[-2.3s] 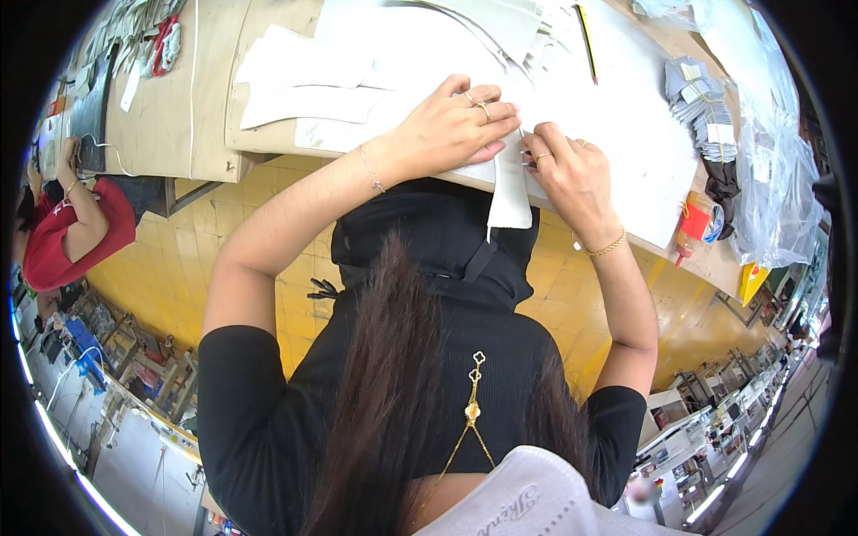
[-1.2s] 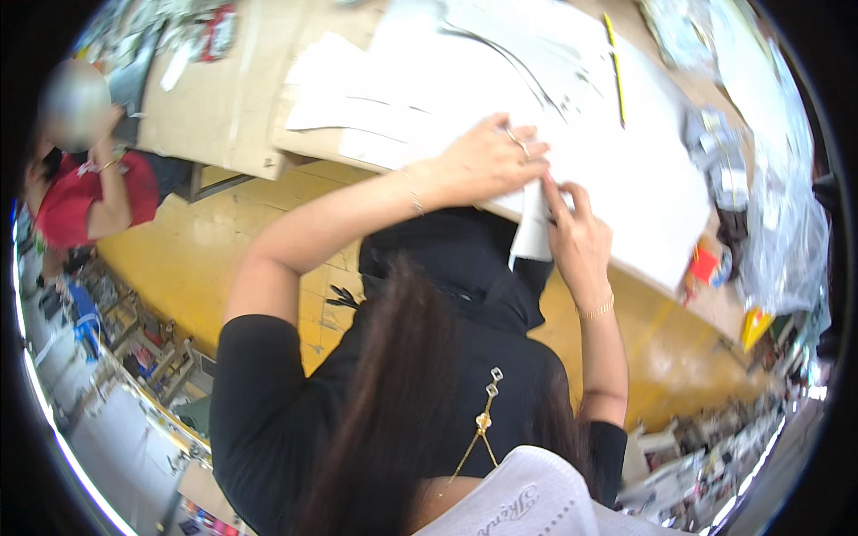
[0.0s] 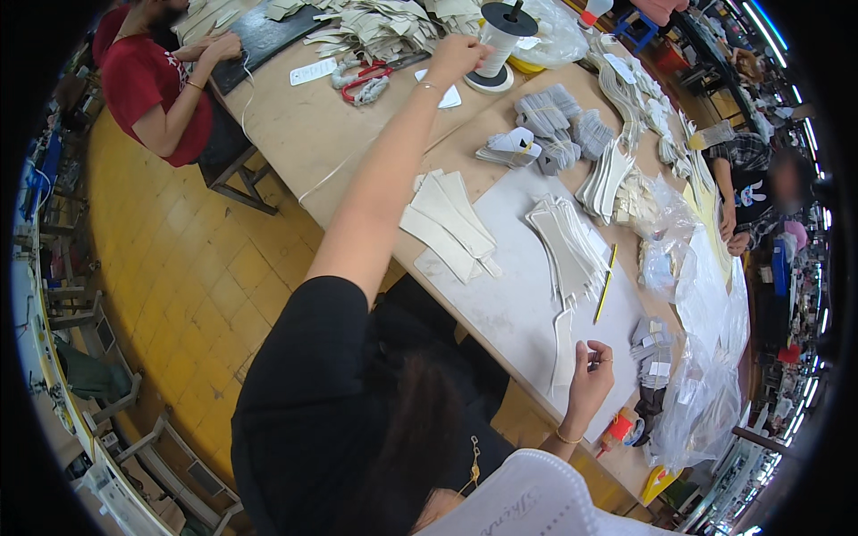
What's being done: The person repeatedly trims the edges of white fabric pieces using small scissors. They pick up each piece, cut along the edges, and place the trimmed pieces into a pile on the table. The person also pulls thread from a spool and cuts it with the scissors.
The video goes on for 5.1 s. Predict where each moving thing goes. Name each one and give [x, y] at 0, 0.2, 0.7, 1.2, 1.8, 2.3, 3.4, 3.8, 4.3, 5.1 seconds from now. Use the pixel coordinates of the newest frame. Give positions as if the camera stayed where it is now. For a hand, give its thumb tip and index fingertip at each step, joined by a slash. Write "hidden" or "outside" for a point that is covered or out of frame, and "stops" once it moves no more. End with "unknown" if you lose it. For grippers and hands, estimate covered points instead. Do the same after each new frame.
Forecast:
small black thread snips: [591, 359] [593, 351] [538, 261] [506, 159] [503, 56] [479, 58] [559, 202] [642, 532] outside [548, 501]
thin white tape strip: [328, 177] [389, 139] [241, 245] [386, 157] stops
thin white tape strip: hidden hidden hidden hidden hidden hidden [571, 291] [646, 333] [503, 448] [534, 418]
left hand: [492, 50]/[478, 61] [433, 91]/[418, 105] [176, 364]/[179, 374] [277, 354]/[266, 341] [368, 83]/[372, 78] [454, 30]/[449, 30] [554, 442]/[535, 428] [515, 468]/[519, 427] [477, 34]/[485, 36] [526, 527]/[521, 518]
right hand: [580, 343]/[588, 346] [577, 336]/[590, 338] [515, 260]/[536, 245] [502, 168]/[506, 143] [508, 65]/[510, 56] [484, 68]/[480, 59] [556, 218]/[561, 196] [652, 526]/[657, 517] outside [540, 492]/[538, 489]

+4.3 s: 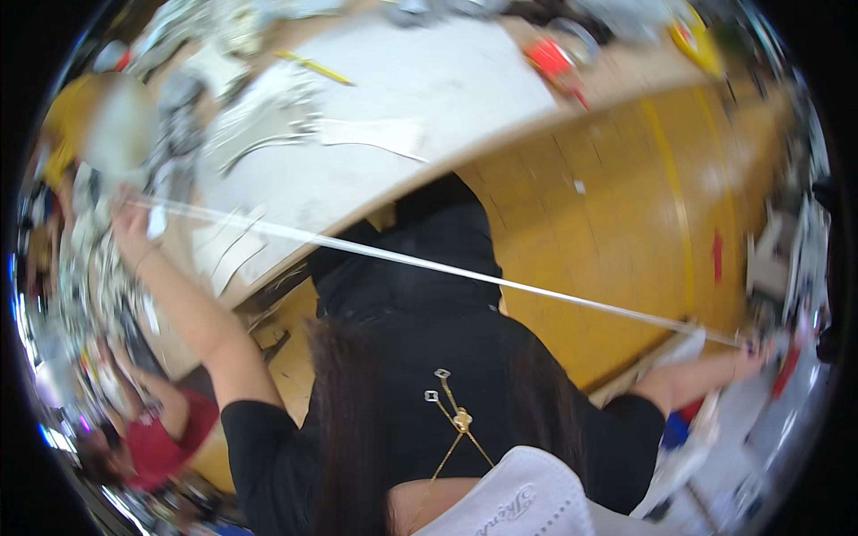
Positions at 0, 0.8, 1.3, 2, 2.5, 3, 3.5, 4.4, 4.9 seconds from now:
small black thread snips: [751, 348] [647, 187] [543, 150] [802, 318] [781, 271] [690, 157] [370, 30] [162, 154] [243, 195]
thin white tape strip: [442, 268] [470, 184] [481, 157] [500, 205] [493, 217] [386, 265] [314, 241] [233, 269] [291, 208]
left hand: [119, 193]/[120, 185] [631, 263]/[613, 261] [564, 260]/[547, 256] [110, 202]/[122, 171] [145, 189]/[155, 176] [141, 222]/[155, 211] [239, 236]/[254, 236] [264, 285]/[264, 277] [342, 258]/[335, 253]
right hand: [762, 338]/[770, 337] [628, 191]/[625, 189] [524, 195]/[529, 199] [806, 304]/[809, 315] [772, 343]/[768, 356] [654, 333]/[651, 337] [361, 53]/[356, 29] [150, 185]/[166, 169] [209, 199]/[235, 227]

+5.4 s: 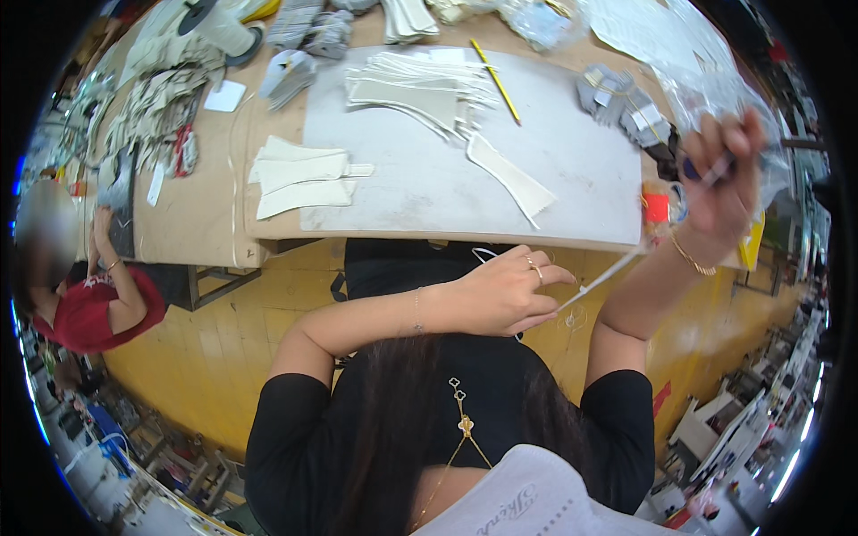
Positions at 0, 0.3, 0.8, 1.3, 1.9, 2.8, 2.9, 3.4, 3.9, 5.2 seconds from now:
small black thread snips: [713, 167] [772, 390] [517, 180] [483, 189] [480, 189] [524, 212] [525, 212] [526, 211] [557, 229] [579, 194]
white curved fabric piece: [511, 178] [511, 180] [460, 210] [449, 216] [449, 217] [462, 220] [463, 220] [468, 218] [471, 215] [419, 97]
thin white tape strip: [603, 276] [696, 288] [512, 220] [475, 223] [470, 219] [493, 216] [493, 216] [501, 214] [527, 226] [550, 229]
left hand: [542, 321]/[552, 304] [513, 217]/[518, 181] [444, 231]/[444, 206] [434, 219]/[439, 202] [428, 221]/[439, 201] [432, 232]/[457, 202] [435, 233]/[460, 204] [449, 231]/[470, 206] [459, 222]/[467, 197] [308, 133]/[297, 115]
right hand: [760, 151]/[741, 102] [787, 449]/[791, 437] [489, 179]/[490, 186] [463, 189]/[465, 204] [462, 193]/[467, 208] [505, 215]/[516, 226] [505, 212]/[516, 223] [512, 216]/[522, 225] [543, 228]/[559, 214] [557, 191]/[572, 175]

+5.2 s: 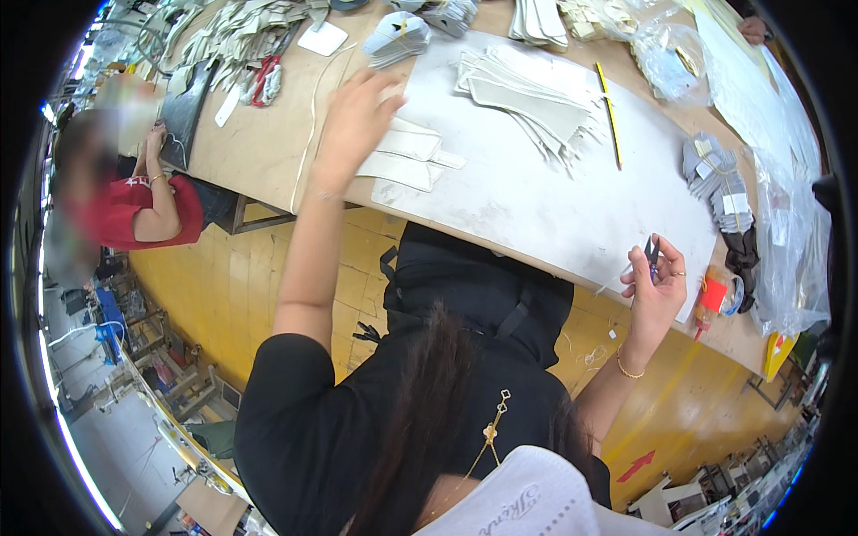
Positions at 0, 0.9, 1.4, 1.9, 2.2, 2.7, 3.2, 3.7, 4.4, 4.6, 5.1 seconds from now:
small black thread snips: [652, 257] [667, 248] [600, 242] [568, 247] [567, 229] [530, 204] [526, 203] [557, 227] [547, 220] [586, 250] [604, 234]
white curved fabric piece: [389, 169] [443, 184] [530, 236] [506, 222] [505, 219] [499, 222] [497, 222] [507, 223] [522, 235] [526, 231] [535, 229]
thin white tape strip: [613, 281] [624, 271] [557, 229] [531, 239] [528, 214] [497, 201] [497, 202] [523, 218] [532, 219] [556, 240] [577, 235]
left hand: [405, 103]/[398, 81] [463, 193]/[461, 173] [529, 222]/[529, 200] [502, 209]/[503, 208] [493, 219]/[490, 203] [489, 237]/[488, 213] [488, 237]/[489, 213] [484, 233]/[497, 199] [501, 245]/[523, 214] [503, 248]/[521, 214] [495, 243]/[532, 223]
right hand: [634, 247]/[651, 236] [661, 223]/[667, 208] [562, 235]/[582, 183] [529, 241]/[538, 227] [532, 217]/[534, 222] [503, 201]/[512, 215] [501, 200]/[512, 214] [536, 222]/[550, 236] [533, 224]/[547, 224] [564, 244]/[574, 245] [582, 232]/[601, 241]

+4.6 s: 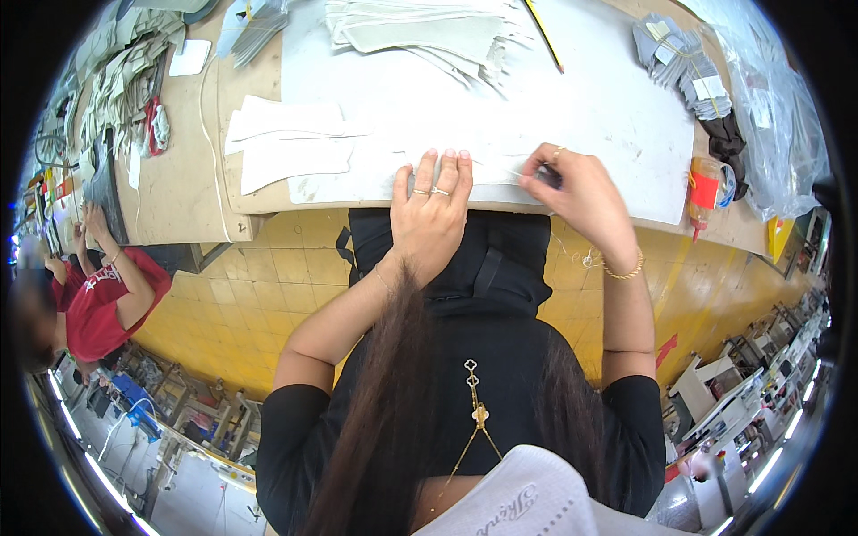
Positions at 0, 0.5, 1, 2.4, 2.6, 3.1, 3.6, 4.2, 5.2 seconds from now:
small black thread snips: [547, 174] [563, 149] [558, 146] [550, 178] [545, 177] [546, 141] [513, 178] [503, 179] [519, 198]
white curved fabric piece: [472, 172] [481, 166] [482, 163] [486, 180] [484, 181] [487, 187] [501, 184] [493, 172] [468, 159]
thin white tape strip: [509, 172] [532, 158] [533, 153] [540, 150] [538, 147] [528, 120] [501, 142] [496, 141] [503, 166]
left hand: [454, 196]/[461, 154] [443, 193]/[476, 160] [452, 190]/[496, 156] [507, 160]/[521, 139] [508, 159]/[529, 134] [490, 158]/[506, 129] [479, 167]/[488, 139] [472, 159]/[476, 120] [446, 165]/[479, 139]
right hand: [519, 175]/[532, 171] [538, 154]/[563, 156] [541, 153]/[557, 149] [550, 175]/[546, 149] [553, 176]/[544, 148] [542, 143]/[537, 122] [525, 171]/[507, 145] [513, 173]/[504, 146] [530, 197]/[516, 175]

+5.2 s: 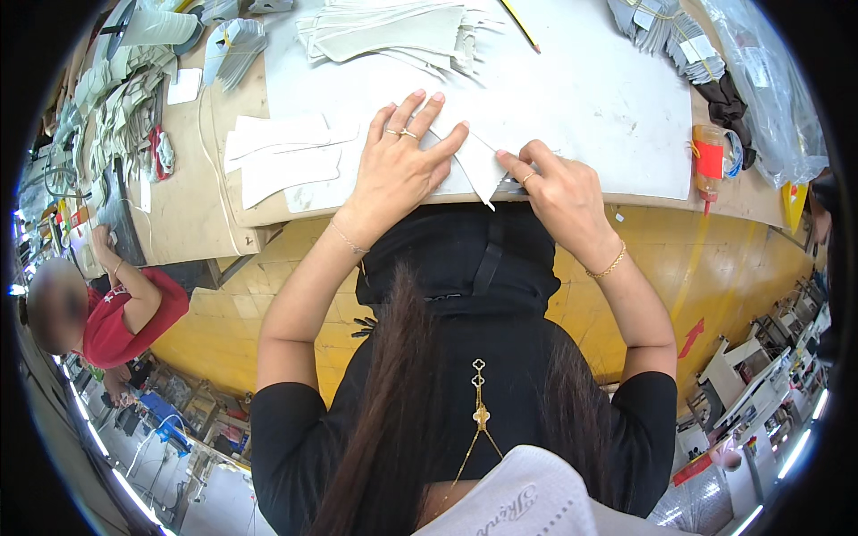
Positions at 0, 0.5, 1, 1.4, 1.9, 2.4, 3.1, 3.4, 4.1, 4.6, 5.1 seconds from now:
small black thread snips: [513, 181] [515, 176] [553, 185] [522, 172] [492, 164] [519, 154] [531, 148] [555, 153] [678, 171] [680, 204] [456, 105]
white curved fabric piece: [459, 147] [464, 143] [469, 148] [462, 153] [461, 155] [461, 156] [455, 155] [396, 15] [384, 30] stops
white curved fabric piece: [280, 131] [280, 131] [280, 131] [280, 131] [280, 131] [280, 131] [280, 131] [280, 131] [290, 120] [458, 158] [445, 154]
thin white tape strip: [493, 150] [499, 147] [529, 170] [512, 157] [587, 202] [505, 148] [513, 140] [531, 144] [615, 200] [618, 202] [421, 121]
left hand: [438, 156]/[466, 126] [444, 163]/[477, 136] [466, 157]/[475, 131] [462, 155]/[471, 133] [445, 145]/[452, 132] [456, 154]/[459, 146] [454, 148]/[456, 137] [395, 15]/outside [262, 126]/[238, 117] [412, 164]/[389, 113] [415, 164]/[410, 140]
right hand: [524, 178]/[507, 157] [528, 175]/[513, 152] [543, 193]/[560, 171] [519, 180]/[531, 162] [505, 168]/[513, 148] [511, 154]/[520, 143] [515, 146]/[525, 135] [524, 147]/[536, 137] [652, 141]/[661, 134] [658, 171]/[667, 152] [429, 121]/[432, 111]

